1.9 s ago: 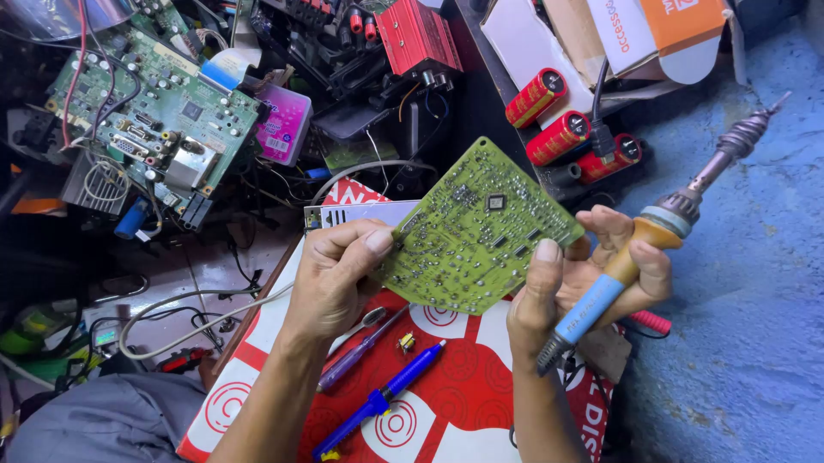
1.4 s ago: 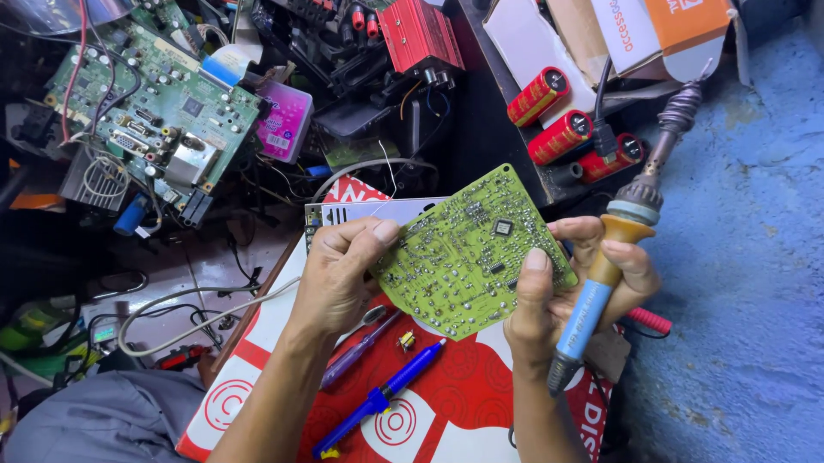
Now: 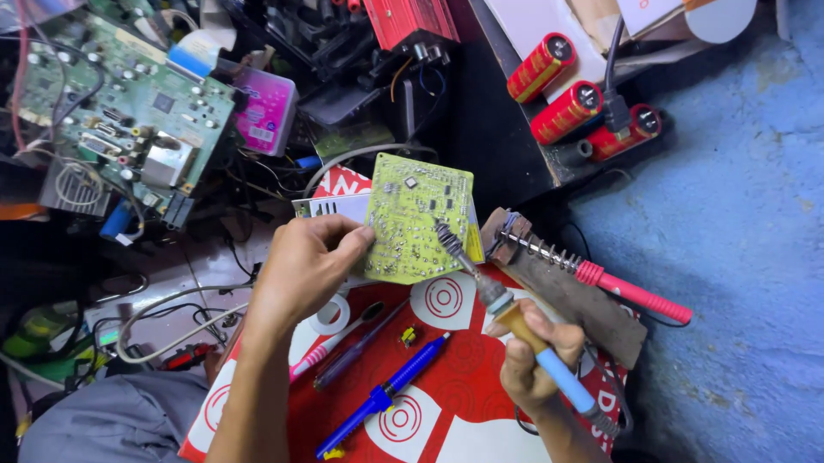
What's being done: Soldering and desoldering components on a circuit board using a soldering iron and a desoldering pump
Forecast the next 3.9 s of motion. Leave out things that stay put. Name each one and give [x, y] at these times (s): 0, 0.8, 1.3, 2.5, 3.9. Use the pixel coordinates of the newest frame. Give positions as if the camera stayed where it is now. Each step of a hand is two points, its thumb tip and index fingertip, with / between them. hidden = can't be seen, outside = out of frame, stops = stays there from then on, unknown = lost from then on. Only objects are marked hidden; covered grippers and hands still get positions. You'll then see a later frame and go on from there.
soldering iron with blue and yellow handle: [514, 320] [476, 343] [459, 348] [443, 359] [459, 365]
left hand: [368, 233]/[374, 246] [361, 217]/[348, 172] [364, 221]/[347, 171] [369, 235]/[343, 199] [370, 237]/[342, 202]
right hand: [516, 344]/[530, 325] [485, 366]/[494, 347] [465, 368]/[473, 352] [437, 376]/[443, 369] [454, 384]/[457, 377]

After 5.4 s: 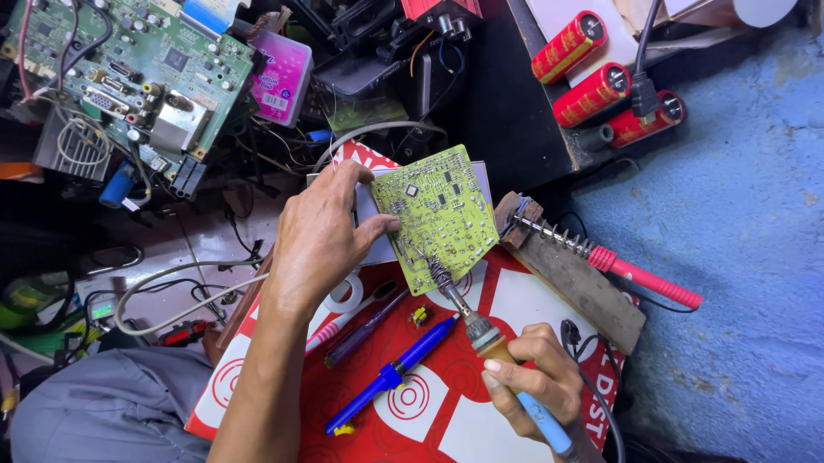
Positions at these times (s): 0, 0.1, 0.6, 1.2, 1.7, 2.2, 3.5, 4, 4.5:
green and yellow circuit board: [434, 217] [434, 216] [436, 218] [437, 219] [435, 217] [427, 217] [430, 185] [424, 156] [426, 166]
soldering iron with blue and yellow handle: [493, 350] [492, 351] [486, 356] [486, 359] [504, 353] [496, 242] [559, 163] [533, 78] [533, 80]
thin solder wire: [331, 139] [331, 139] [332, 140] [332, 139] [331, 137] [325, 135] [364, 115] hidden hidden
left hand: [396, 224]/[368, 187] [395, 223]/[367, 185] [397, 225]/[368, 188] [398, 226]/[368, 189] [394, 221]/[373, 180] [391, 217]/[368, 177] [385, 176]/[394, 186] [358, 156]/[384, 159] [400, 210]/[406, 204]
right hand: [488, 373]/[490, 367] [487, 373]/[489, 364] [482, 377]/[487, 367] [483, 380]/[488, 370] [499, 381]/[506, 364] [437, 307]/[473, 262] [475, 193]/[529, 169] [449, 113]/[512, 95] [454, 114]/[518, 97]

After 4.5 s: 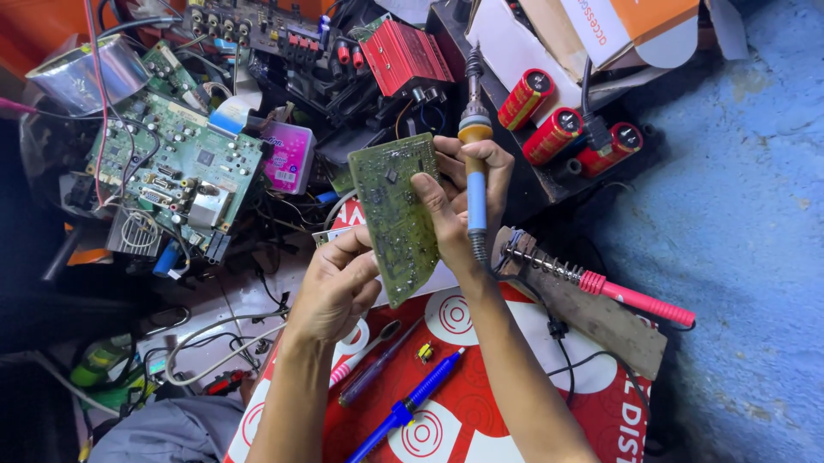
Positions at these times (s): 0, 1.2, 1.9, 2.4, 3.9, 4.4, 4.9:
green and yellow circuit board: [399, 216] [404, 234] [400, 227] [425, 230] [406, 232] [402, 233] [398, 234]
soldering iron with blue and yellow handle: [475, 136] [460, 142] [473, 140] [445, 144] [483, 139] stops
left hand: [383, 256]/[390, 250] [398, 267]/[404, 268] [390, 266]/[401, 251] [410, 270]/[423, 265] [395, 272]/[406, 264] [391, 276]/[399, 259] [389, 274]/[398, 251]
right hand: [414, 172]/[466, 151] [410, 190]/[448, 162] [409, 180]/[456, 153] [422, 185]/[442, 163] [422, 183]/[467, 162] [414, 180]/[463, 164] [411, 181]/[461, 164]

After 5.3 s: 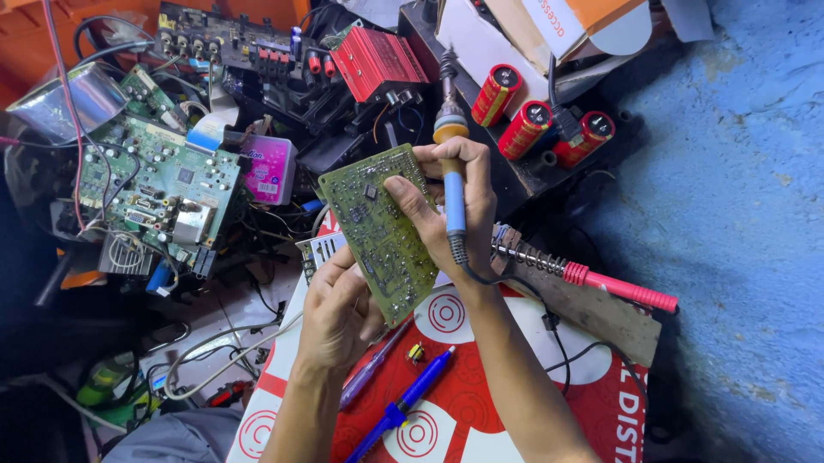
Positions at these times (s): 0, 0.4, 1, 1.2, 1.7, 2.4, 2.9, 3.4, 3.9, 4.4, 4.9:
green and yellow circuit board: [380, 231] [378, 241] [379, 244] [381, 236] [356, 231] [427, 211] [410, 185] [420, 189] [424, 183] [377, 204] [439, 192]
soldering iron with blue and yellow handle: [451, 135] [425, 143] [419, 145] [436, 141] [441, 137] [567, 147] [560, 132] [583, 151] [577, 146] [443, 126] [395, 115]
thin solder wire: hidden hidden hidden hidden hidden [342, 151] [328, 119] [334, 122] [330, 132] [275, 124] [319, 129]
left hand: [369, 269]/[387, 242] [379, 278]/[392, 267] [389, 279]/[398, 273] [370, 266]/[384, 262] [291, 239]/[311, 234] [354, 210]/[372, 223] [327, 186]/[366, 184] [337, 186]/[350, 204] [338, 197]/[356, 208] [333, 207]/[358, 209] [385, 206]/[403, 178]
right hand: [392, 178]/[438, 158] [375, 191]/[414, 162] [374, 195]/[412, 165] [386, 184]/[427, 160] [400, 190]/[436, 156] [510, 226]/[573, 177] [478, 260]/[564, 174] [470, 302]/[590, 189] [466, 251]/[573, 188] [398, 210]/[446, 151] [454, 157]/[396, 164]

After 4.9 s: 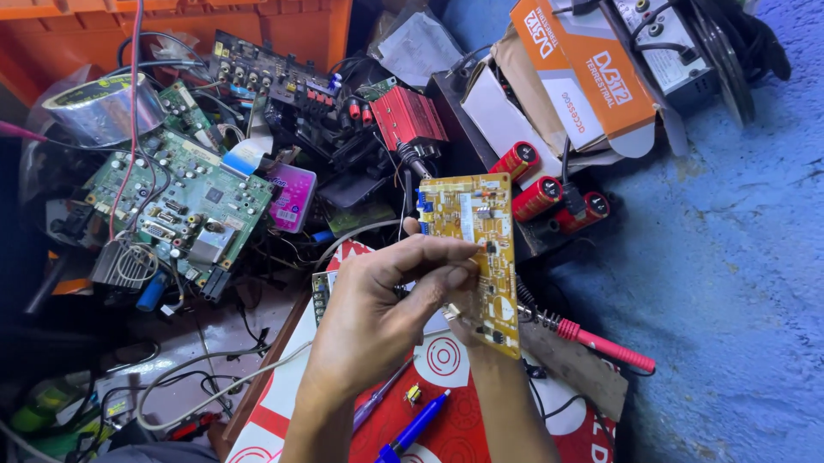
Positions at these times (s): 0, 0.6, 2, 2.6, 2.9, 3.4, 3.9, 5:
green and yellow circuit board: [474, 257] [488, 258] [488, 255] [489, 261] [491, 264] [494, 261] [496, 262] [498, 283]
soldering iron with blue and yellow handle: [425, 175] [428, 171] [428, 182] [411, 191] [403, 189] [405, 191] [410, 189] [512, 215]
thin solder wire: [404, 199] [421, 202] [434, 214] [441, 211] [445, 217] [447, 218] [446, 218] [431, 227]
left hand: [457, 276]/[476, 253] [493, 286]/[499, 275] [521, 287]/[528, 279] [532, 296]/[523, 281] [532, 296]/[522, 287] [522, 291]/[523, 284] [510, 290]/[520, 280] [499, 293]/[497, 309]
right hand: [475, 220]/[418, 218] [467, 235]/[426, 229] [486, 246]/[460, 231] [492, 250]/[471, 232] [494, 254]/[477, 235] [493, 258]/[482, 237] [489, 260]/[485, 238] [486, 269]/[514, 229]

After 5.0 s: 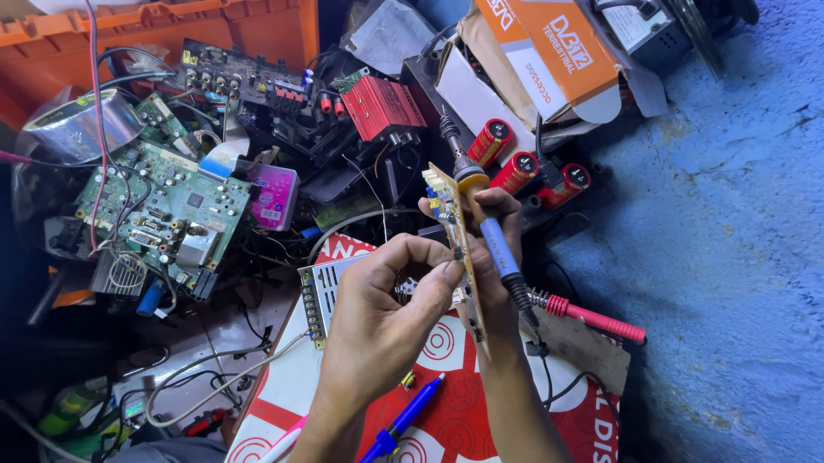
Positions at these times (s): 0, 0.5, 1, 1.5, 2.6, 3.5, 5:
green and yellow circuit board: [460, 255] [446, 249] [453, 241] [450, 241] [464, 231] [463, 238] [455, 250]
soldering iron with blue and yellow handle: [474, 186] [464, 188] [476, 232] [466, 225] [372, 187] [382, 180] [475, 230]
left hand: [453, 263]/[454, 279] [437, 267]/[441, 275] [464, 259]/[459, 263] [467, 260]/[456, 255] [444, 246]/[449, 241] [455, 253]/[457, 263] [465, 277]/[465, 289]
right hand: [450, 242]/[480, 201] [447, 233]/[468, 202] [465, 224]/[444, 198] [458, 227]/[444, 203] [449, 231]/[447, 201] [462, 237]/[450, 201] [462, 236]/[453, 199]

